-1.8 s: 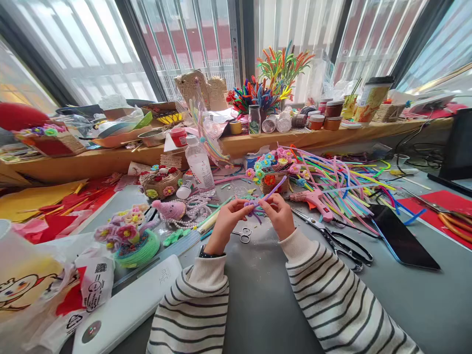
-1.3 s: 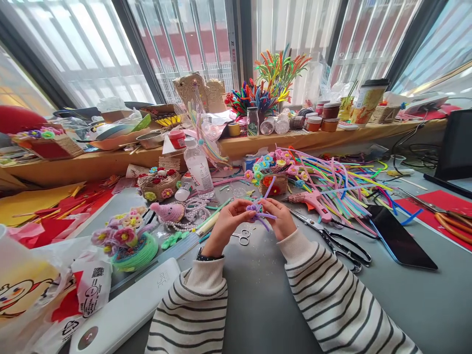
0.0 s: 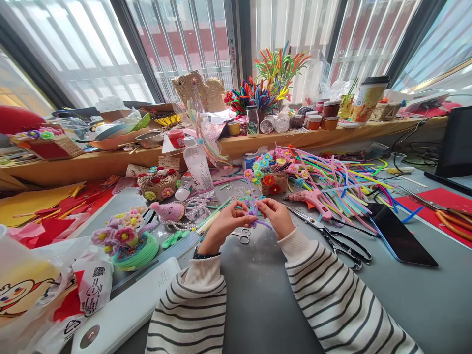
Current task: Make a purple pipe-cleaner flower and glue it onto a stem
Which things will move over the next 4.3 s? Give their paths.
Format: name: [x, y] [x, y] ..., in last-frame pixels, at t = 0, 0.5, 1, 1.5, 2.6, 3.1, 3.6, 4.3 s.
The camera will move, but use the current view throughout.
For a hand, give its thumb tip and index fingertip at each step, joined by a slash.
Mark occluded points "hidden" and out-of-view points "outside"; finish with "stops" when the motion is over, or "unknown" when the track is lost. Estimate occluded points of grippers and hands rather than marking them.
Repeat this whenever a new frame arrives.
purple pipe-cleaner flower: [252, 209] [248, 204] [246, 202] [248, 204] [211, 193] [221, 192] [225, 193] [226, 193]
small silver scissors: [242, 235] [242, 235] [242, 235] [242, 235] [253, 216] [256, 205] [254, 208] [259, 205]
left hand: [256, 217]/[247, 210] [245, 205]/[239, 201] [246, 205]/[239, 201] [250, 206]/[241, 202] [217, 194]/[204, 196] [225, 194]/[212, 193] stops
right hand: [258, 203]/[257, 207] [255, 206]/[253, 202] [262, 199]/[260, 198] [261, 200]/[259, 200] [253, 220]/[254, 223] [246, 214]/[258, 214] [247, 214]/[254, 214] [250, 209]/[262, 217]

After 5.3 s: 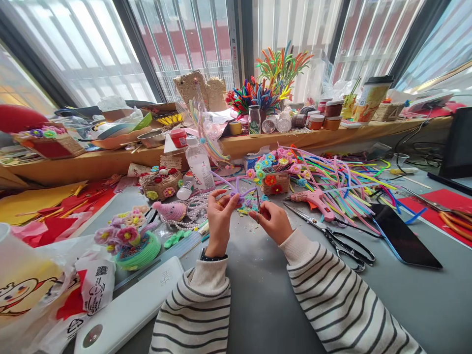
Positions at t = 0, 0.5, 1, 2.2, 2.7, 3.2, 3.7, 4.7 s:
purple pipe-cleaner flower: [237, 197] [237, 196] [239, 197] [238, 196] [231, 194] [237, 197] [250, 203] [256, 205]
small silver scissors: [259, 206] [260, 206] [261, 205] [262, 204] [259, 207] [254, 221] [253, 225] [253, 225]
left hand: [237, 197]/[226, 191] [238, 197]/[226, 191] [240, 198]/[229, 191] [239, 198]/[228, 192] [233, 196]/[221, 192] [235, 196]/[225, 193] [246, 200]/[235, 194] [256, 208]/[246, 201]
right hand: [249, 213]/[263, 218] [253, 209]/[265, 216] [250, 212]/[265, 218] [252, 210]/[267, 219] [252, 213]/[261, 219] [251, 228]/[254, 227] [257, 206]/[256, 205] [263, 201]/[265, 200]

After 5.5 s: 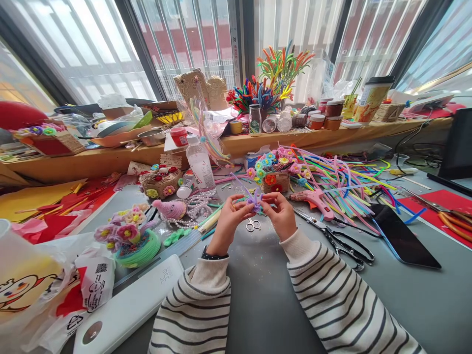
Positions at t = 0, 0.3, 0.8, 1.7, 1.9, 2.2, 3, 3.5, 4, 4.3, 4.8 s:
right hand: [261, 203]/[262, 199] [262, 207]/[258, 205] [261, 209]/[255, 208] [258, 204]/[256, 206] [258, 205]/[256, 208] [257, 205]/[255, 206] [260, 208]/[258, 202] [260, 207]/[255, 206] [260, 207]/[255, 205] [261, 207]/[255, 203] [258, 205]/[258, 207]

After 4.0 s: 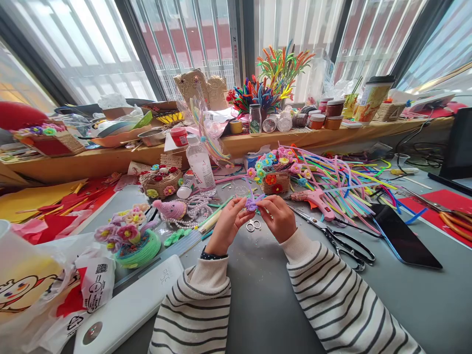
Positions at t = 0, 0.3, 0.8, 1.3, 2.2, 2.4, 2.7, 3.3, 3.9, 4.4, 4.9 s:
left hand: [248, 200]/[246, 200] [251, 204]/[244, 200] [250, 204]/[251, 203] [252, 205]/[252, 205] stops

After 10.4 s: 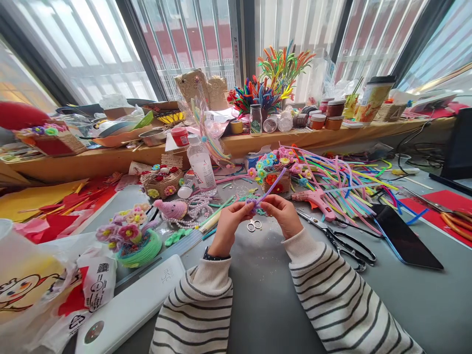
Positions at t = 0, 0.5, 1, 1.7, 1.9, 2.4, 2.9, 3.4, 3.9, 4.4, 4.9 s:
left hand: [254, 204]/[255, 207] [253, 202]/[253, 208] [257, 204]/[255, 210] [252, 203]/[251, 204] [252, 203]/[252, 204] [254, 206]/[253, 203] [255, 206]/[254, 203] [253, 206]/[253, 204] [256, 206]/[255, 204] [258, 211]/[266, 206] [257, 209]/[261, 206]
right hand: [261, 204]/[262, 203] [261, 204]/[261, 202] [259, 205]/[263, 204] [263, 206]/[257, 203] [264, 208]/[258, 205] [262, 208]/[256, 206] [263, 205]/[258, 204] [264, 205]/[258, 204] [262, 206]/[260, 208] [259, 206]/[265, 212] [260, 208]/[264, 210]

